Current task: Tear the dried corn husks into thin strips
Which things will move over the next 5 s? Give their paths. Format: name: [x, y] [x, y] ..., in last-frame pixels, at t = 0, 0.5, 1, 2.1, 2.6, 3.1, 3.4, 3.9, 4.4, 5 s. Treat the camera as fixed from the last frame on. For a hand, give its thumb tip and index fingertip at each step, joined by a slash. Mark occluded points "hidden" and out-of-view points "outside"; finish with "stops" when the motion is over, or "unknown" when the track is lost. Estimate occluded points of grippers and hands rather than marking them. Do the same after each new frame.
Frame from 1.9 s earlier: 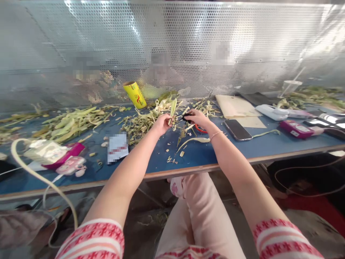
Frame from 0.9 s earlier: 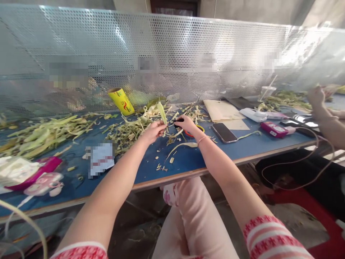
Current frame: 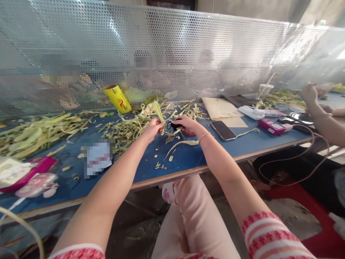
pale green corn husk: [158, 112] [159, 113] [158, 112] [155, 113] [151, 114] [152, 115] [153, 115] [154, 115] [156, 115] [144, 113]
small black scissors: [175, 126] [179, 132] hidden hidden hidden hidden hidden hidden hidden hidden
red and yellow handled scissors: [188, 132] [188, 132] [188, 132] hidden [186, 126] [172, 122] [171, 123] [176, 123] [174, 123] [172, 123]
left hand: [166, 124]/[162, 122] [166, 125]/[162, 123] [165, 125]/[162, 122] [164, 124]/[162, 122] [163, 120]/[159, 120] [168, 121]/[164, 120] [169, 122]/[165, 121] [171, 124]/[166, 120] [170, 125]/[165, 120] [157, 116]/[153, 115]
right hand: [169, 123]/[174, 124] [171, 129]/[176, 129] [227, 108]/[225, 107] unknown

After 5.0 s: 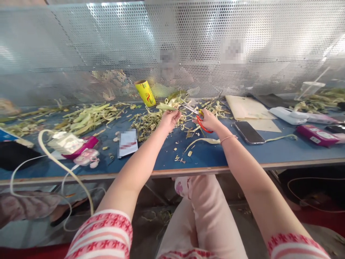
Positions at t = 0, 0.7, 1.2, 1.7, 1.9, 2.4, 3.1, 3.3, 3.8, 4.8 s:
pale green corn husk: [168, 107] [168, 108] [169, 106] [168, 106] [168, 106] [167, 106] [185, 102] [189, 104] [191, 106] [184, 114]
red and yellow handled scissors: [199, 117] [198, 119] [197, 119] [198, 119] [198, 119] [198, 119] [209, 124] [213, 126] stops
left hand: [179, 111]/[176, 110] [182, 112]/[176, 110] [181, 112]/[176, 111] [180, 112]/[175, 111] [180, 111]/[175, 111] [179, 111]/[175, 111] [184, 117]/[184, 114] [186, 119]/[187, 116] [190, 112]/[187, 118] [184, 119]/[184, 118]

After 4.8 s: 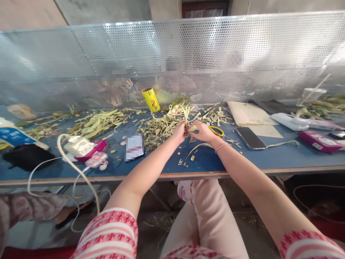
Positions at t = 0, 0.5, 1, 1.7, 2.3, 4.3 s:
pale green corn husk: [187, 119] [188, 122] [197, 117] [195, 113] [194, 113] [182, 120]
left hand: [188, 124]/[188, 123] [189, 125]/[188, 123] [195, 121]/[191, 122] [193, 118]/[193, 120] [193, 118]/[191, 120] [183, 115]/[183, 120]

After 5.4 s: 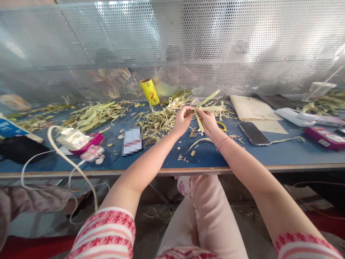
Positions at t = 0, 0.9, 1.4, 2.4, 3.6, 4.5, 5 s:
pale green corn husk: [197, 109] [196, 107] [195, 108] [194, 106] [189, 105] [197, 104] [197, 103]
left hand: [195, 112]/[193, 110] [191, 104]/[193, 106] [191, 105]/[192, 112] [194, 110]/[189, 116] [189, 110]/[185, 111] [196, 114]/[195, 116] [194, 115]/[193, 116]

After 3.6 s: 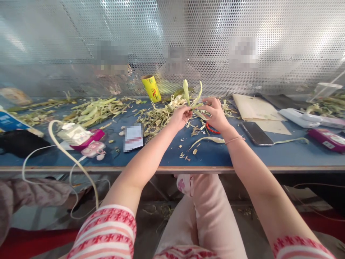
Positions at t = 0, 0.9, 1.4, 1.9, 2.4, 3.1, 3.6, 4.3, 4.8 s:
pale green corn husk: [192, 103] [200, 102] [200, 100] [196, 102] [199, 104] [197, 113] [197, 110] stops
left hand: [192, 107]/[188, 109] [199, 112]/[198, 114] [197, 113]/[195, 114] [198, 113]/[195, 114] [197, 107]/[196, 113] [198, 108]/[197, 114] [194, 110]/[194, 111] [195, 107]/[192, 109] [196, 110]/[194, 107]
right hand: [201, 113]/[197, 111] [200, 108]/[201, 104] [201, 105]/[204, 97] [198, 108]/[199, 108] [196, 109]/[198, 104] [200, 108]/[201, 114] [200, 107]/[202, 109] stops

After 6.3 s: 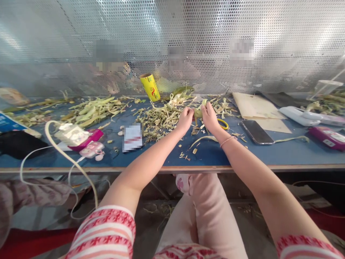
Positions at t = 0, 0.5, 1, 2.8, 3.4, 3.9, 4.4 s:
left hand: [195, 105]/[192, 113] [185, 103]/[185, 110] [189, 102]/[191, 112] [191, 101]/[190, 110] [194, 105]/[193, 111] [186, 104]/[187, 109] [188, 103]/[188, 109]

